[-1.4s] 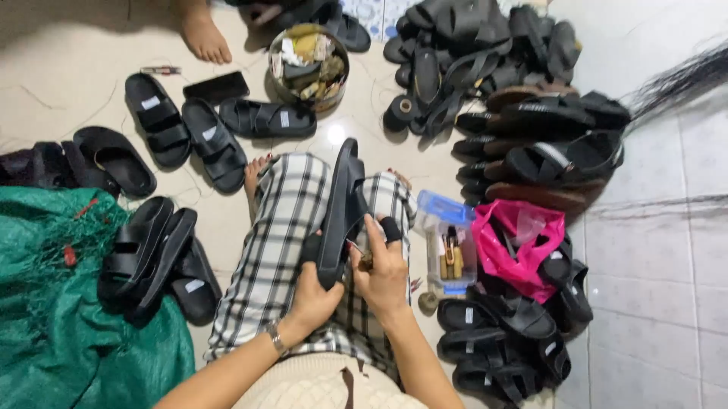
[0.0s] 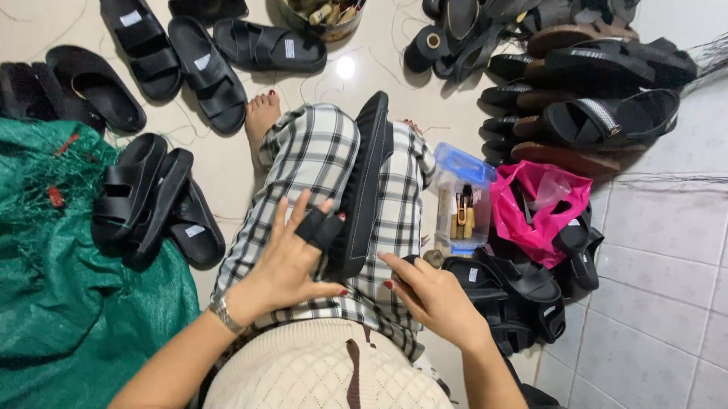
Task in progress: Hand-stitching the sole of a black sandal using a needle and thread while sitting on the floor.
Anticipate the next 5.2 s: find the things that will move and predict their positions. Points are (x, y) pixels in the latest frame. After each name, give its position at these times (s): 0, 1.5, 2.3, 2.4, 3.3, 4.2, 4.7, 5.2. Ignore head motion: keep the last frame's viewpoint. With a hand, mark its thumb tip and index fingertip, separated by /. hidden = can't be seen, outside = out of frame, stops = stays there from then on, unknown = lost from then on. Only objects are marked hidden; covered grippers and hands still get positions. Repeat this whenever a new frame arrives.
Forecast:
wooden-handled stitching awl: (392, 270) (371, 273) (359, 272) (358, 272) (370, 271) stops
thin sewing thread: hidden hidden hidden hidden hidden (173, 184) (289, 236) (332, 276)
left hand: (339, 291)/(339, 214) (341, 282)/(343, 228) (344, 284)/(335, 239) (344, 283)/(334, 241) (218, 283)/(216, 282) (161, 172)/(156, 156) (261, 240)/(263, 236) (303, 292)/(317, 276)
right hand: (394, 284)/(383, 254) (397, 294)/(363, 260) (379, 271)/(349, 263) (376, 270)/(349, 262) (422, 209)/(414, 209) (409, 202)/(404, 204) (309, 265)/(295, 174) (351, 282)/(342, 272)

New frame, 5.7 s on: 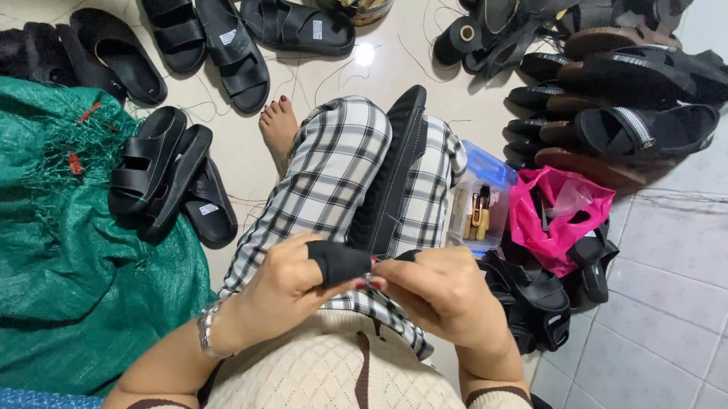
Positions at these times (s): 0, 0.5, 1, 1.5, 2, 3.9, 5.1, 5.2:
wooden-handled stitching awl: (406, 276) (409, 278) (389, 267) (447, 307) (500, 282) (558, 290) (627, 363) (642, 358)
thin sewing thread: (370, 276) (225, 260) (350, 258) (364, 260) (387, 264) (397, 250) (432, 283) (427, 283)
left hand: (356, 289)/(359, 269) (65, 277)/(118, 258) (346, 267)/(340, 249) (334, 273)/(333, 274) (369, 272)/(360, 220) (117, 201)/(82, 156) (266, 215)/(255, 203) (262, 218)/(255, 198)
right hand: (384, 278)/(380, 271) (410, 261)/(410, 241) (389, 267)/(386, 258) (463, 325)/(427, 282) (479, 275)/(478, 275) (539, 277)/(579, 261) (638, 335)/(639, 340) (631, 338)/(633, 338)

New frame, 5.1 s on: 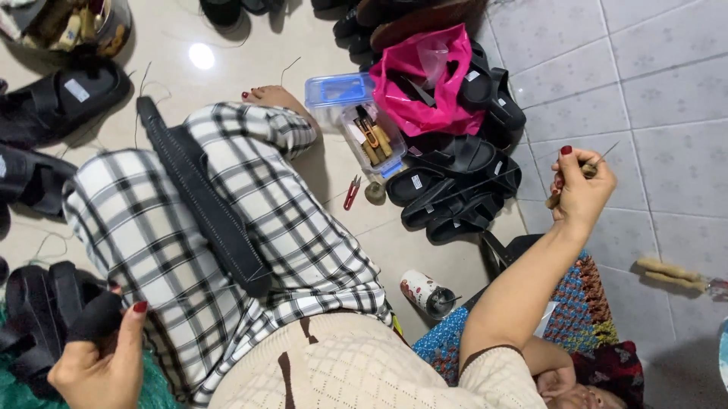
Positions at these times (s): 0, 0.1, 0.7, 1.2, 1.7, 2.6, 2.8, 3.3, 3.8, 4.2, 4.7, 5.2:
black sandal with white stitching: (205, 199) (205, 199) (221, 184) (221, 183) (218, 183) (224, 179) (223, 182) (221, 178) (218, 192) stops
wooden-handled stitching awl: (574, 182) (586, 167) (321, 266) (305, 259) (294, 256) (299, 253) (295, 255) (285, 261) (289, 260) (282, 265) stops
thin sewing thread: (341, 250) (339, 252) (279, 261) hidden hidden hidden hidden hidden (246, 286) (275, 287) (243, 292) (245, 306)
left hand: (136, 309)/(114, 308) (135, 314)/(111, 303) (269, 280)/(226, 227) (277, 288)/(229, 228) (274, 288)/(230, 227) (279, 280)/(243, 230) (278, 282)/(240, 232) (277, 280)/(240, 231) (229, 310)/(242, 293) (273, 301)/(271, 281) (137, 324)/(118, 355) (245, 330)/(245, 319)
right hand: (567, 152)/(571, 156) (566, 157)/(567, 156) (298, 268)/(292, 263) (314, 263)/(275, 253) (304, 259)/(268, 256) (313, 257)/(275, 253) (303, 259)/(275, 257) (288, 259)/(264, 257) (298, 259)/(279, 254) (288, 266)/(273, 263) stops

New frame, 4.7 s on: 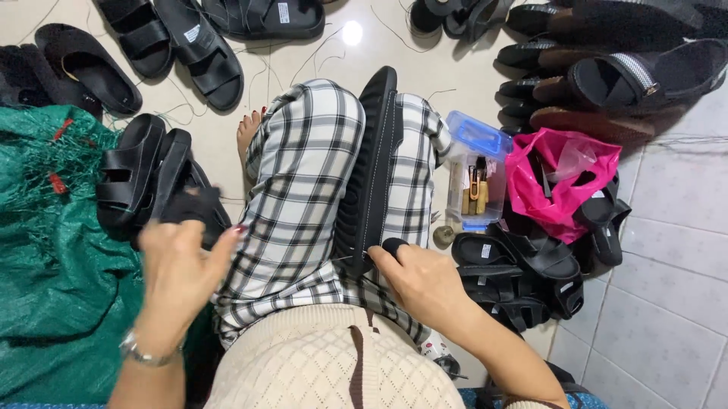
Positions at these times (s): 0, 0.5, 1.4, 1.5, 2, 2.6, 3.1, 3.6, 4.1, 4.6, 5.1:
wooden-handled stitching awl: (379, 256) (379, 256) (428, 283) (425, 285) (407, 279) (716, 305) (394, 294) (408, 272) (406, 264) (400, 265) (395, 264)
thin sewing thread: (330, 260) (337, 274) (374, 281) (373, 279) (374, 265) (400, 256) (357, 271) (363, 257) (362, 255) (360, 257) hidden
left hand: (237, 234)/(208, 251) (328, 294)/(331, 284) (349, 276)/(337, 232) (342, 282)/(327, 224) (370, 280)/(353, 219) (214, 222)/(194, 209) (321, 302)/(316, 300) (343, 272)/(312, 285) (332, 294)/(304, 308) (317, 306)/(296, 321) (359, 288)/(348, 232)
right hand: (384, 260)/(374, 249) (384, 263)/(374, 247) (429, 298)/(405, 261) (391, 297)/(396, 251) (404, 286)/(393, 275) (715, 268)/(704, 293) (372, 281)/(369, 280) (373, 261)/(373, 259) (377, 257)/(376, 256) (374, 259)/(372, 258) (392, 275)/(373, 244)

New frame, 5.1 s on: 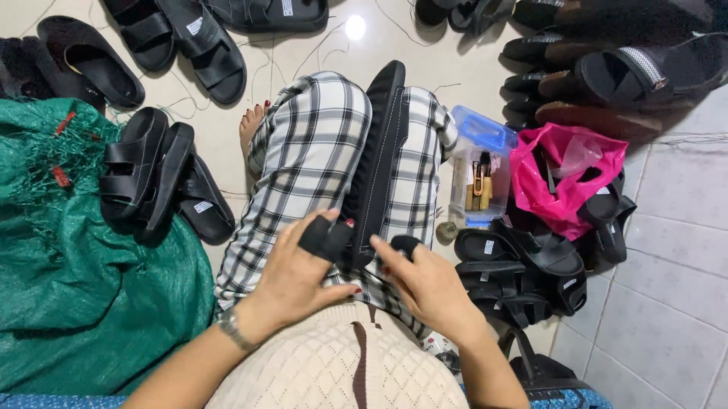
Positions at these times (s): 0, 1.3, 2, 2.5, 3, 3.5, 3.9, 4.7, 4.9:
wooden-handled stitching awl: (395, 260) (397, 258) (405, 258) (399, 252) (390, 248) (374, 244) (380, 244) (414, 269) (415, 261)
thin sewing thread: hidden (361, 253) hidden hidden hidden hidden (342, 248) (364, 262) (366, 260)
left hand: (359, 285)/(348, 229) (349, 267)/(321, 279) (321, 262)/(303, 186) (347, 275)/(351, 195) (351, 269)/(353, 200) (351, 268)/(345, 207) (327, 270)/(336, 267) (337, 282)/(311, 223) (362, 272)/(346, 218)
right hand: (392, 272)/(373, 241) (369, 251)/(371, 257) (400, 264)/(386, 237) (397, 261)/(369, 240) (395, 257)/(367, 239) (375, 250)/(364, 238) (382, 250)/(379, 243) (386, 276)/(389, 242) (384, 275)/(386, 276)

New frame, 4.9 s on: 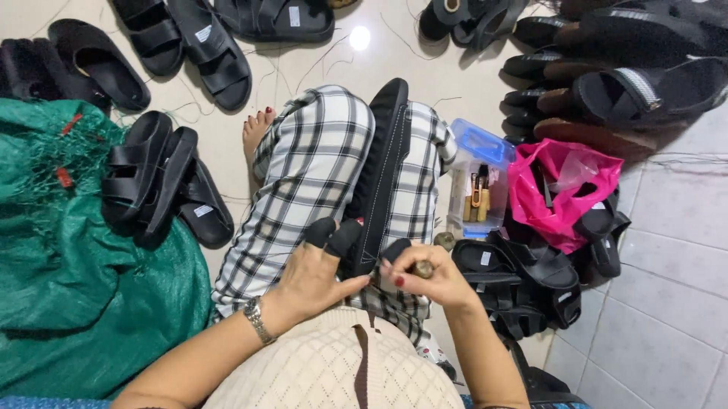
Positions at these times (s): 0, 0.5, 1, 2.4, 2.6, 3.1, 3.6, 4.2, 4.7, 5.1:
wooden-handled stitching awl: (422, 268) (412, 269) (415, 277) (628, 283) (589, 284) (457, 256) (447, 222) (402, 267) (393, 262) (391, 263)
thin sewing thread: (373, 265) (363, 249) (375, 274) (407, 251) (398, 250) (384, 255) (383, 242) hidden hidden hidden
left hand: (368, 277)/(355, 222) (330, 259)/(331, 253) (376, 287)/(359, 225) (157, 188)/(145, 162) (172, 220)/(171, 202) (354, 266)/(357, 225) (258, 349)/(237, 358) (380, 296)/(347, 230) (360, 276)/(338, 261) (360, 277)/(337, 262)
right hand: (391, 280)/(393, 281) (400, 253)/(395, 245) (384, 274)/(387, 277) (630, 245)/(632, 241) (566, 262)/(582, 235) (447, 267)/(434, 274) (421, 216)/(422, 219) (397, 274)/(376, 258) (394, 270)/(369, 256) (396, 269)/(370, 256)

